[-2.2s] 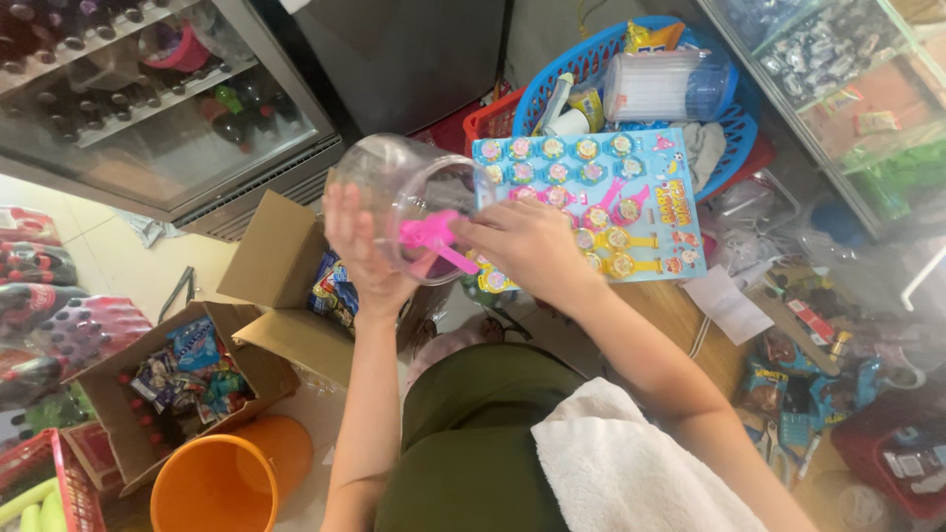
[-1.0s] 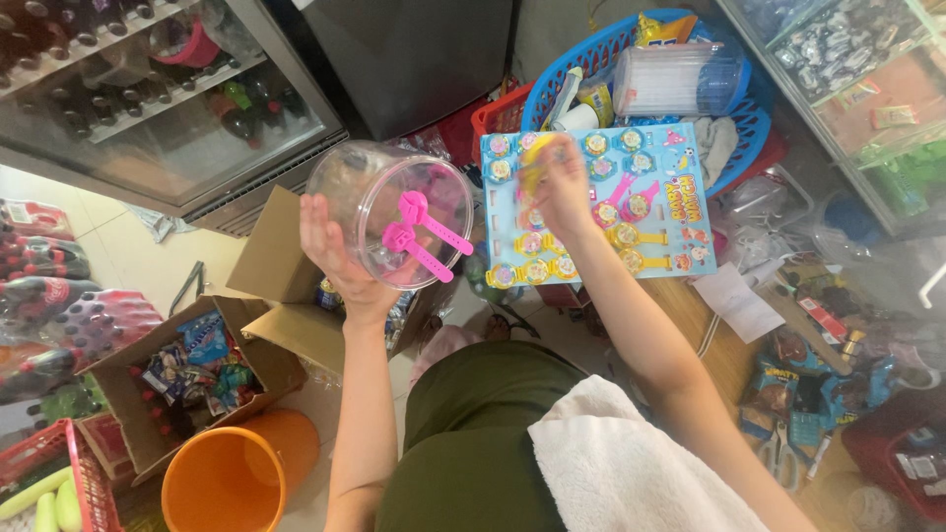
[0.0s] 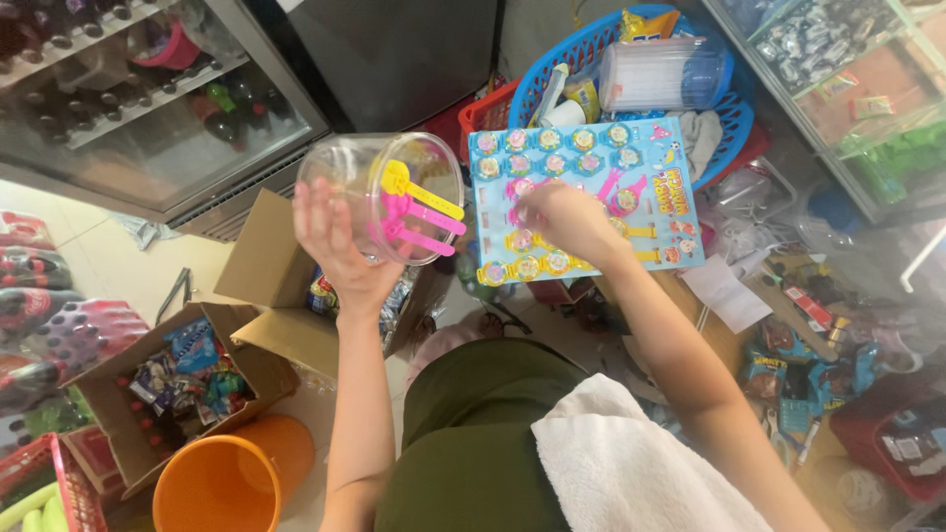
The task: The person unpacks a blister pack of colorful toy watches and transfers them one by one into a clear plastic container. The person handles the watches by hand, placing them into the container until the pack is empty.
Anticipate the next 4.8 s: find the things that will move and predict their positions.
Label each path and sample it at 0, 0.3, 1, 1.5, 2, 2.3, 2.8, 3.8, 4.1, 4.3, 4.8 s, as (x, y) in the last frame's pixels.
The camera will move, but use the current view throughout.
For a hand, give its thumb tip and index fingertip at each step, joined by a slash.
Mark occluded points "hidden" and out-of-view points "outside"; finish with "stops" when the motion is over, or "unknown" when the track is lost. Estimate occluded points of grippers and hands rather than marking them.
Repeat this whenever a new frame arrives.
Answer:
clear plastic jar: (384, 197) (398, 200) (395, 202) (401, 199) (428, 190) (409, 184) (417, 190) (440, 189) (440, 183) (453, 197) (428, 196)
pink toy watch: (417, 239) (427, 242) (423, 242) (431, 240) (443, 211) (440, 222) (448, 230) (470, 232) (473, 228) (479, 240) (462, 241)
pink toy watch: (424, 214) (437, 218) (436, 219) (442, 216) (449, 204) (454, 197) (461, 206) (488, 209) (491, 205) (500, 219) (482, 218)
yellow toy watch: (418, 192) (432, 196) (429, 196) (436, 194) (462, 166) (449, 173) (458, 184) (486, 189) (488, 183) (495, 196) (474, 194)
yellow toy watch: (494, 273) (494, 273) (489, 259) (545, 172) (449, 238) (431, 232) (438, 238) (460, 239) (461, 233) (463, 248) (448, 255)
yellow toy watch: (522, 239) (522, 239) (522, 239) (522, 239) (522, 239) (522, 239) (521, 238) (472, 197) (473, 192) (481, 206) (459, 205)
left hand: (415, 225)/(339, 197) (428, 226)/(352, 200) (429, 228)/(347, 204) (436, 228)/(358, 201) (462, 246)/(385, 220) (443, 226)/(357, 200) (454, 221)/(368, 203) (470, 222)/(398, 200) (470, 218)/(397, 193) (476, 226)/(407, 202) (465, 225)/(378, 209)
right hand: (516, 227)/(511, 205) (527, 255)/(507, 234) (487, 282)/(487, 244) (537, 194)/(537, 147) (476, 253)/(460, 237) (530, 239)/(527, 223) (532, 256)/(504, 232) (560, 330)/(525, 305) (563, 339)/(544, 326) (576, 332)/(564, 324) (628, 213)/(607, 197)

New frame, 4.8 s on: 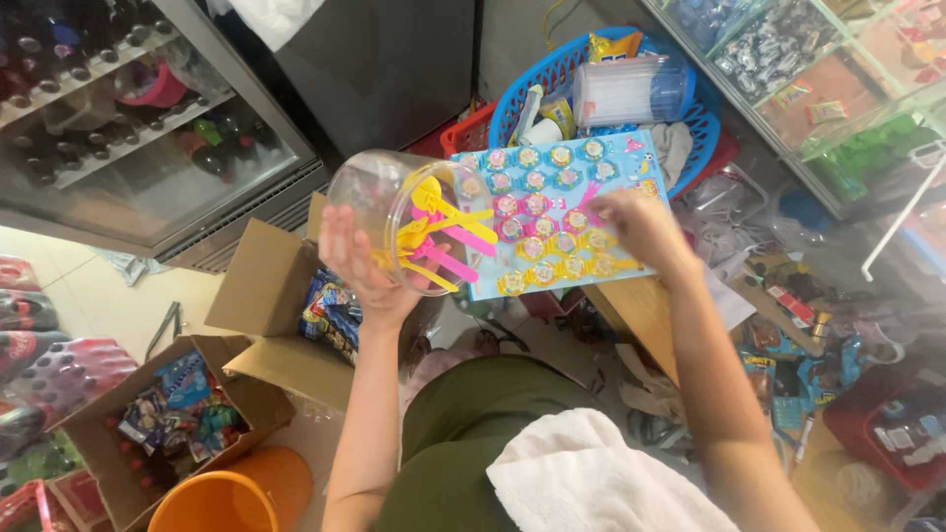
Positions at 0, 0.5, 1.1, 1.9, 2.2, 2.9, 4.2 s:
clear plastic jar: (408, 219) (419, 224) (458, 225) (397, 228) (406, 235) (423, 232) (408, 239)
yellow toy watch: (452, 214) (462, 217) (486, 195) (446, 209) (451, 221) (450, 196) (455, 225)
pink toy watch: (600, 211) (608, 192) (450, 230) (393, 250) (397, 257) (407, 258) (399, 262)
yellow toy watch: (513, 282) (513, 282) (513, 282) (513, 282) (508, 260) (445, 247) (445, 240)
left hand: (447, 245)/(359, 234) (455, 250)/(371, 233) (477, 283)/(419, 258) (451, 235)/(335, 271) (459, 251)/(353, 274) (455, 280)/(382, 266) (445, 270)/(355, 267)
right hand: (605, 224)/(584, 210) (592, 201)/(592, 167) (465, 269)/(448, 243) (518, 306)/(509, 270) (505, 282)/(506, 243) (473, 278)/(436, 258) (502, 253)/(518, 224)

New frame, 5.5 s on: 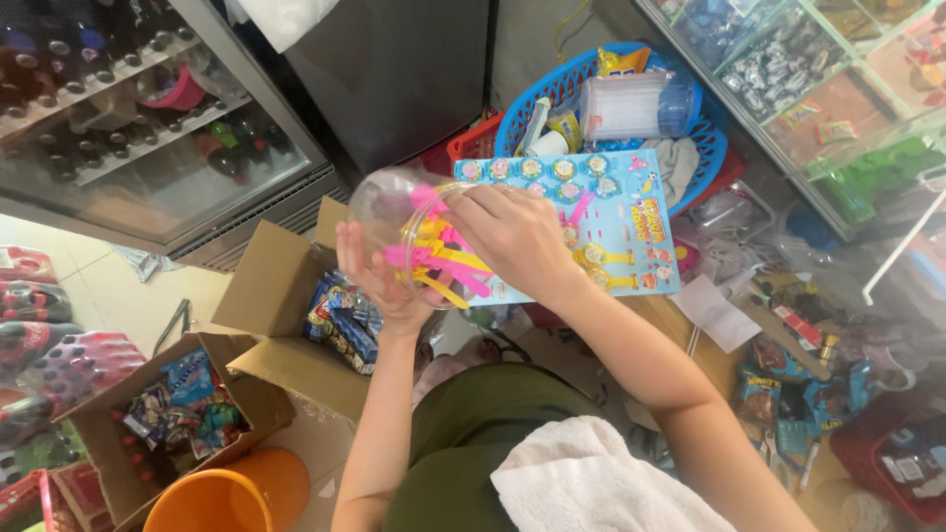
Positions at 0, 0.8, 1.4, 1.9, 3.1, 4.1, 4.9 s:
clear plastic jar: (421, 233) (371, 240) (366, 235) (386, 223) (353, 262) stops
pink toy watch: (433, 201) (399, 212) (395, 209) (421, 199) hidden hidden hidden
blue toy watch: hidden (472, 195) (497, 134) (366, 272) (325, 312) stops
blue toy watch: (471, 170) (471, 170) (471, 170) (471, 170) (465, 175) (438, 173) (478, 119)
left hand: (453, 269)/(377, 255) (407, 265)/(316, 267) (402, 263)/(311, 261) (429, 270)/(333, 249) (398, 287)/(282, 303) stops
right hand: (445, 215)/(449, 200) (469, 213)/(480, 186) (489, 148)/(500, 132) (422, 273)/(388, 237) (466, 188)/(464, 159) (447, 188)/(449, 161) (479, 139)/(492, 117)

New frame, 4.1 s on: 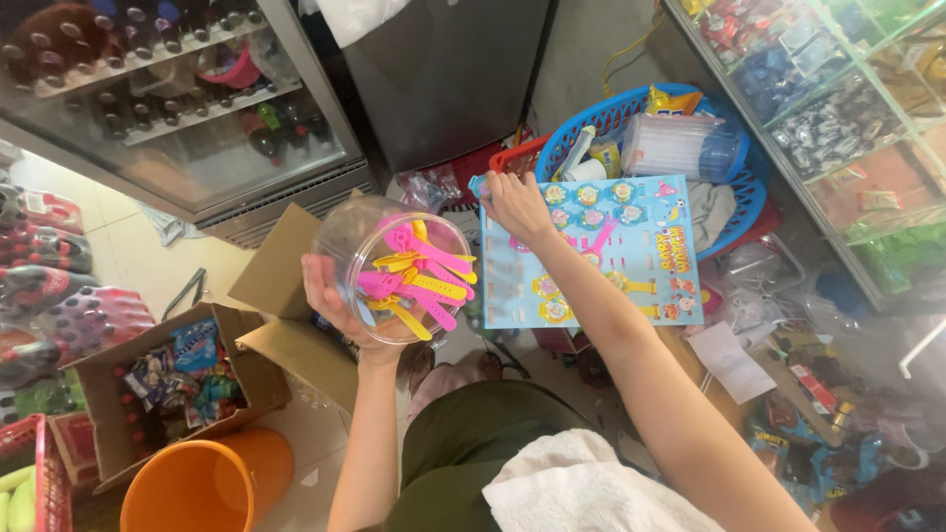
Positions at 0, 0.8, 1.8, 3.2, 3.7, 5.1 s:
clear plastic jar: (395, 267) (395, 267) (431, 246) (402, 207) (398, 162) (446, 199)
blue toy watch: (479, 186) (528, 141) (398, 287) (364, 244) (355, 194) hidden
blue toy watch: (561, 188) (561, 188) (561, 188) (522, 180) (526, 182) (417, 204)
left hand: (430, 299)/(328, 292) (431, 298)/(331, 288) (442, 268)/(367, 277) (427, 235)/(329, 216) (431, 210)/(325, 161) (468, 233)/(384, 212)
right hand: (484, 201)/(490, 176) (524, 159)/(540, 140) (496, 331)/(474, 298) (526, 196)/(522, 164) (518, 203)/(520, 173) (492, 230)/(463, 160)

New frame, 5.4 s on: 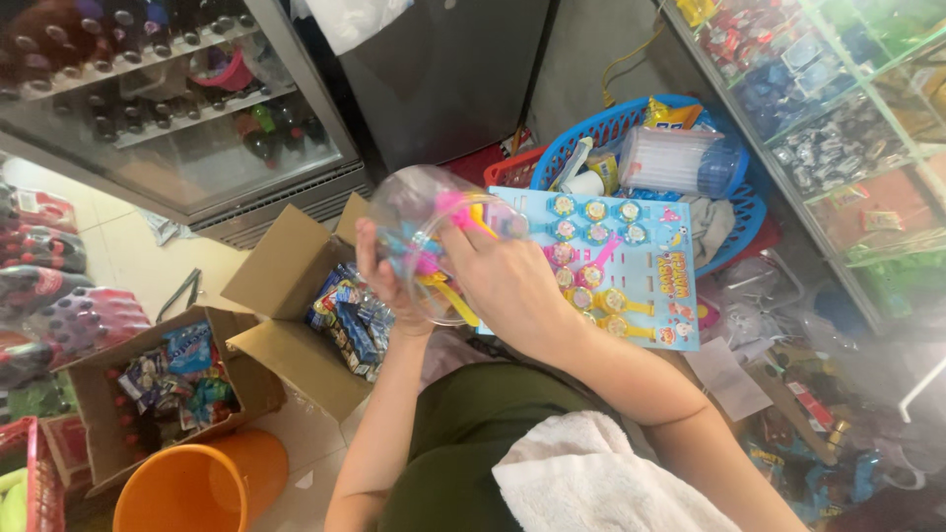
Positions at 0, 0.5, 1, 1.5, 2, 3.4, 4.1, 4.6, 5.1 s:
clear plastic jar: (442, 242) (449, 237) (440, 243) (408, 244) (408, 246) (435, 248) (435, 250) (443, 251) (446, 256)
blue toy watch: hidden hidden hidden (520, 224) (512, 229) (417, 230) (418, 257) (413, 271) hidden
left hand: (459, 276)/(380, 263) (463, 274)/(393, 259) (455, 282)/(370, 265) (443, 273)/(332, 269) (445, 279)/(334, 271) (459, 288)/(371, 268) (456, 287)/(365, 272) (430, 274)/(367, 270) (466, 302)/(380, 257)
right hand: (449, 275)/(445, 229) (451, 284)/(446, 256) (457, 342)/(443, 295) (529, 238)/(530, 209) (506, 237)/(514, 209) (454, 262)/(440, 224) (459, 284)/(444, 258) (444, 336)/(439, 307) (491, 325)/(491, 290)

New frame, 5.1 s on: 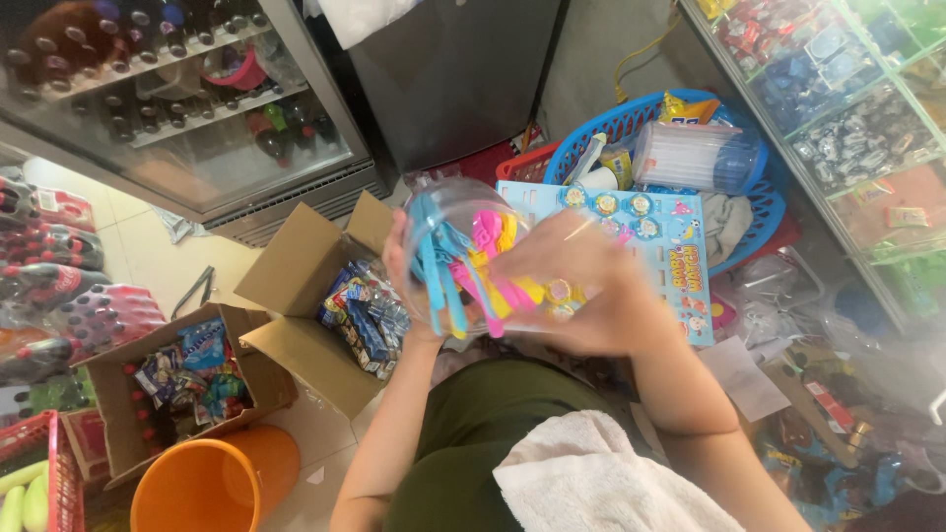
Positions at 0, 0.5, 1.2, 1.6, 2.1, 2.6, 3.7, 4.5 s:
clear plastic jar: (463, 251) (440, 257) (465, 264) (483, 268) (497, 256) (487, 250) stops
blue toy watch: (573, 195) (575, 196) (569, 164) (626, 132) (491, 240) (483, 235) hidden hidden
left hand: (483, 298)/(397, 252) (437, 261)/(432, 240) (502, 307)/(407, 252) (501, 306)/(421, 253) (510, 293)/(445, 245) (505, 285)/(428, 243) (507, 297)/(420, 250) (511, 295)/(428, 243)
right hand: (511, 320)/(511, 285) (565, 211)/(577, 182) (562, 170)/(568, 156) (662, 116)/(638, 101) (525, 270)/(501, 230) (534, 279)/(520, 263) (571, 214)/(578, 203) (533, 245)/(537, 239)

